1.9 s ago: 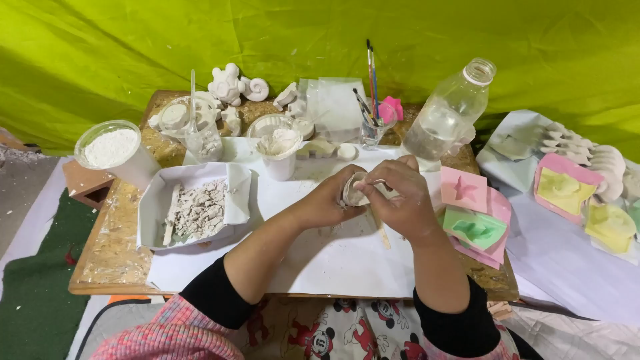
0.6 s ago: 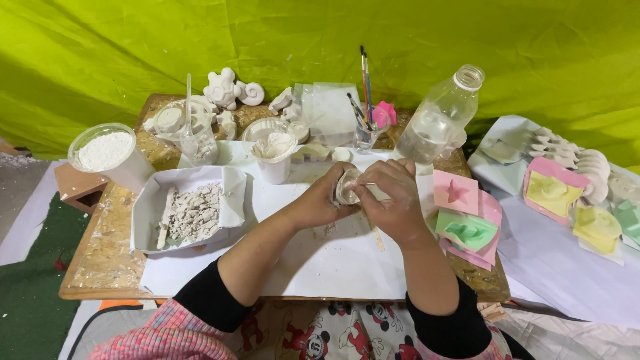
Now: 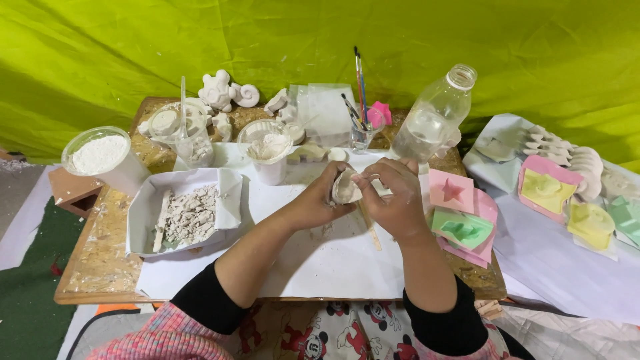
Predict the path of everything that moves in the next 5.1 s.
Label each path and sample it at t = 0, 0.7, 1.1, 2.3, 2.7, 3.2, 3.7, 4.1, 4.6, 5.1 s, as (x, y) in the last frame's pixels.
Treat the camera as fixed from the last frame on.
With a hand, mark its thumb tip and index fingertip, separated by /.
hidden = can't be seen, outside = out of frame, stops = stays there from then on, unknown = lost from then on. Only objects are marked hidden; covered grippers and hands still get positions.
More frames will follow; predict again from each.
wooden stirring stick: (366, 179) (367, 178) (365, 177) (360, 179) (366, 182) (364, 184) (357, 189) (359, 189) (362, 181) (371, 179)
right hand: (352, 174)/(362, 179) (352, 178)/(361, 182) (351, 173)/(361, 181) (350, 175)/(357, 180) (352, 180)/(363, 184) (349, 180)/(361, 186) (341, 189)/(353, 194) (337, 186)/(347, 190) (347, 176)/(357, 182) (360, 175)/(371, 181)

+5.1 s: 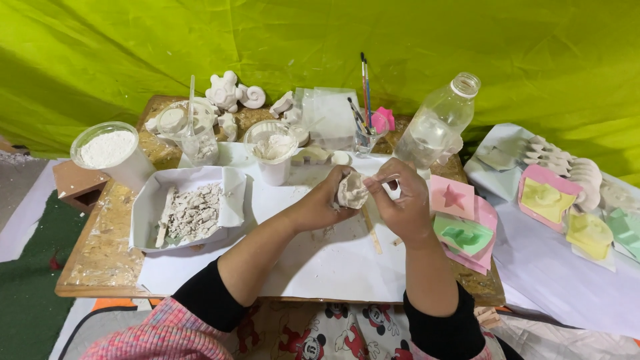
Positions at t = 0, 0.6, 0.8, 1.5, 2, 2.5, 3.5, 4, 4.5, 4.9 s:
wooden stirring stick: (376, 182) (372, 178) (364, 179) (373, 180) (364, 186) (356, 190) (370, 185) stops
right hand: (365, 177)/(375, 184) (362, 171)/(373, 180) (348, 176)/(360, 183) (356, 175)/(368, 182) (348, 181)/(360, 188) (345, 187)/(354, 194) (358, 179)/(367, 186) (358, 176)/(367, 183) (357, 180)/(367, 187) (360, 176)/(370, 182)

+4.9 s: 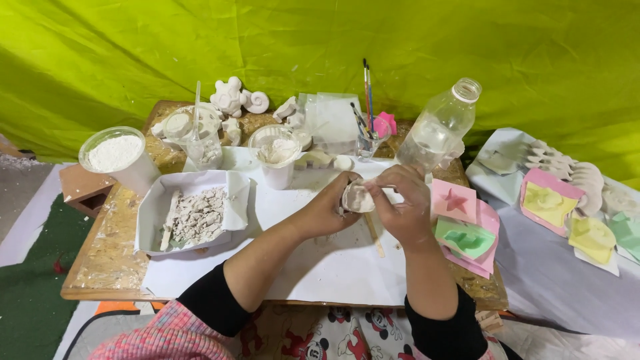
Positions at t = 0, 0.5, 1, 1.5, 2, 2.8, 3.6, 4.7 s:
small plastic cup of plaster mix: (357, 198) (354, 189) (340, 172) (339, 167) (351, 188) (355, 201) stops
wooden stirring stick: (377, 187) (374, 186) (358, 159) (358, 154) (377, 193) (374, 201) stops
pink starfish mold: (454, 201) (454, 201) (453, 196) (389, 209) (358, 225) stops
left hand: (357, 210)/(360, 186) (355, 206)/(358, 180) (347, 192)/(341, 162) (346, 188)/(341, 156) (340, 205)/(353, 172) (336, 209)/(360, 179) (335, 204)/(360, 179) (340, 200)/(364, 176)
right hand: (363, 180)/(374, 186) (391, 181)/(380, 162) (430, 199)/(437, 190) (383, 221)/(381, 214) (379, 215)/(390, 215) (384, 203)/(385, 202) (383, 204)/(382, 206) (384, 206)/(379, 210)

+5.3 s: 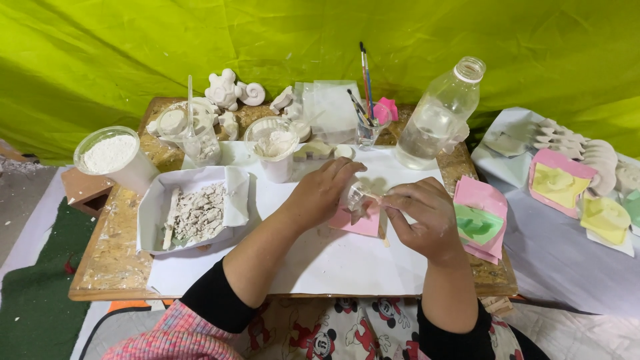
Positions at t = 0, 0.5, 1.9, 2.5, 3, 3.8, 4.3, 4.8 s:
wooden stirring stick: (372, 196) (372, 196) (382, 207) (380, 205) (381, 203) (379, 211) (376, 211) (386, 205)
right hand: (382, 198)/(381, 201) (382, 197)/(377, 198) (398, 205)/(390, 206) (389, 205)/(383, 209) (392, 205)/(386, 208) (395, 207)/(388, 209) (393, 208)/(384, 208) (414, 204)/(403, 206)

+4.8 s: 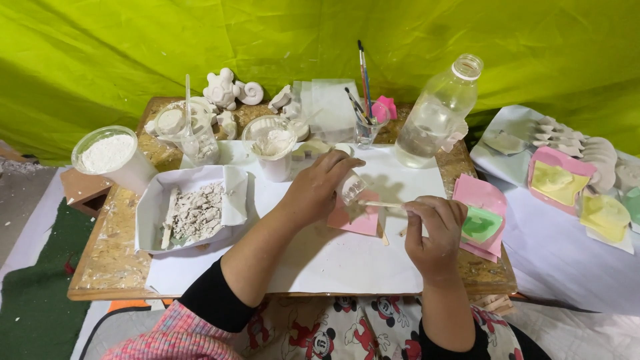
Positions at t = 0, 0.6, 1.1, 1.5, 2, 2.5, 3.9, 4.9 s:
left hand: (333, 184)/(361, 161) (335, 187)/(363, 162) (334, 188)/(358, 161) (337, 193)/(365, 168) (346, 185)/(368, 170) stops
right hand: (412, 203)/(401, 205) (396, 202)/(388, 207) (393, 204)/(389, 203) (389, 206)/(383, 208) (389, 204)/(380, 207) (397, 202)/(388, 203) (404, 202)/(398, 202) (399, 206)/(400, 201)

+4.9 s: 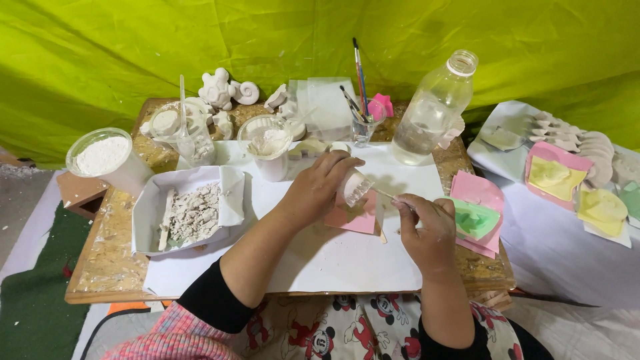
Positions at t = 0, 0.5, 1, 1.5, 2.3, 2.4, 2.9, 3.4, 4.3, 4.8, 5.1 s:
small plastic cup of plaster mix: (355, 187) (355, 187) (346, 172) (341, 171) (354, 187) (357, 192) (358, 194) (358, 194) (360, 197) (358, 195) (357, 193)
wooden stirring stick: (386, 195) (389, 203) (378, 203) (378, 204) (386, 190) (383, 193) (378, 205) (377, 206) (382, 193) (384, 194) (383, 200)
left hand: (340, 182)/(363, 159) (340, 184)/(360, 162) (332, 178)/(347, 148) (350, 183)/(344, 149) (346, 198)/(359, 161) (345, 202)/(363, 168) (342, 197)/(363, 172) (343, 193)/(363, 173) (352, 180)/(369, 171) (350, 173)/(366, 168) (349, 174)/(363, 165)
right hand: (396, 203)/(397, 198) (402, 202)/(398, 201) (401, 200)/(397, 201) (396, 201)/(389, 203) (408, 197)/(404, 201) (398, 199)/(391, 202) (391, 205)/(377, 200) (388, 207)/(374, 201) (394, 199)/(383, 195) (398, 200)/(390, 197) (393, 202)/(387, 199)

